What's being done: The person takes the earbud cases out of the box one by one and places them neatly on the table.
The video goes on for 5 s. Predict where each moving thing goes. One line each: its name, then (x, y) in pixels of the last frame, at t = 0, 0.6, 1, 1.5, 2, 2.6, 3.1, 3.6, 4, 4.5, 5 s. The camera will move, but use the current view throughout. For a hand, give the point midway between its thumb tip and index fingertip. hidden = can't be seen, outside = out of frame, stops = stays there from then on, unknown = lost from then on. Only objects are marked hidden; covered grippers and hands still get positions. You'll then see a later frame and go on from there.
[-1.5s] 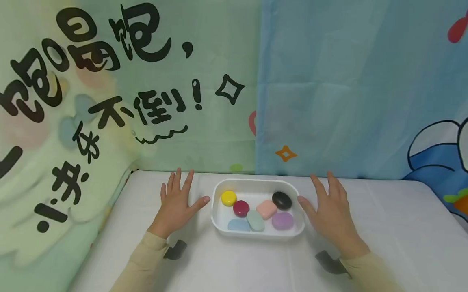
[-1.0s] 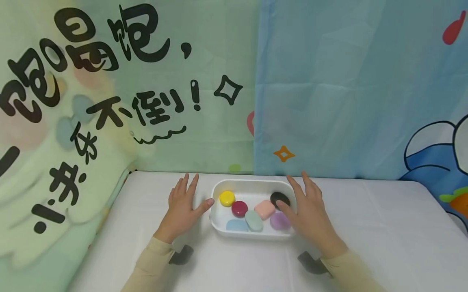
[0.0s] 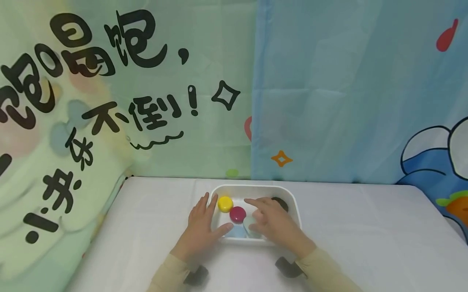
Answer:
mint green earbud case: (250, 225) (250, 225) (250, 226) (250, 223) (253, 219) (262, 209) (281, 199) (299, 195) (306, 195) (311, 200) (310, 204)
right hand: (262, 208) (258, 218) (261, 221) (261, 220) (263, 212) (272, 201) (291, 193) (308, 189) (316, 189) (321, 193) (320, 197)

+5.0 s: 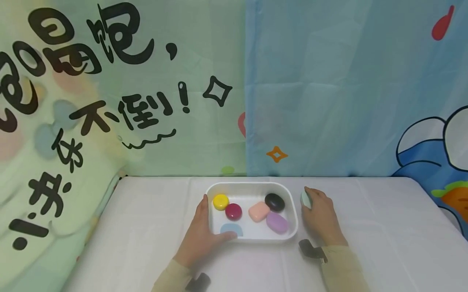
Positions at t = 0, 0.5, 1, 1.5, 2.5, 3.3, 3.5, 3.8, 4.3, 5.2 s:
purple earbud case: (277, 222) (277, 222) (277, 222) (277, 222) hidden (270, 217) (271, 215) (271, 213) (277, 204) (301, 193)
right hand: (316, 192) (316, 190) (307, 185) (286, 201) (281, 216) (278, 210) (279, 208) (279, 205) (283, 197) (310, 187)

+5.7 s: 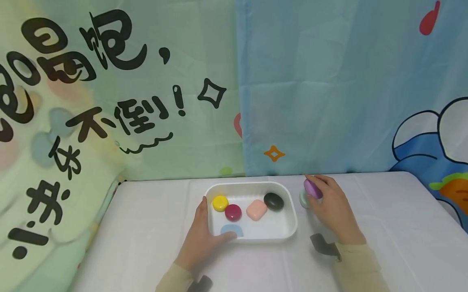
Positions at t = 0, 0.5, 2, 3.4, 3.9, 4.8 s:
purple earbud case: (312, 189) (320, 190) (322, 196) stops
right hand: (319, 182) (327, 183) (329, 190) (292, 188) (265, 200) (243, 215)

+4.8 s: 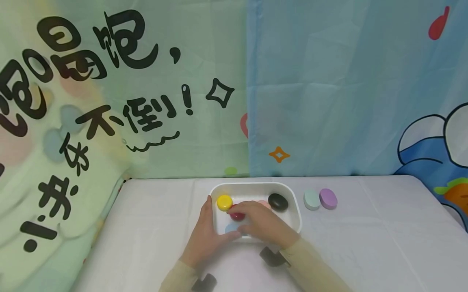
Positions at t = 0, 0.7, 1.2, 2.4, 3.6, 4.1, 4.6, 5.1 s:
light blue earbud case: (233, 228) (233, 228) (235, 226) (247, 216) (280, 197) (301, 190) (322, 185) (333, 185)
right hand: (248, 215) (244, 223) (246, 222) (259, 209) (289, 193) (309, 184) (327, 180) (338, 179)

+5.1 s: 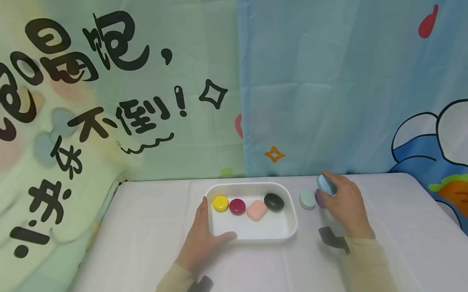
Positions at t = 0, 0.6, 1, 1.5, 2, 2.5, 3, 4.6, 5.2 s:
light blue earbud case: (326, 185) (336, 189) (338, 191) (338, 194) stops
right hand: (333, 179) (344, 183) (347, 185) (347, 188) (349, 184) (337, 178) (317, 178) (276, 199) (280, 201)

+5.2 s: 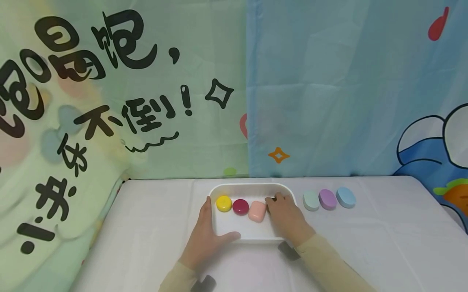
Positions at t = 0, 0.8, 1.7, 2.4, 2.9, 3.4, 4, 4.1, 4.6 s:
black earbud case: (274, 200) (272, 203) (279, 202) (296, 203) (305, 208) (310, 214) (311, 222) (311, 223) (312, 226)
right hand: (283, 202) (281, 203) (288, 200) (305, 201) (314, 204) (319, 209) (320, 216) (319, 217) (320, 220)

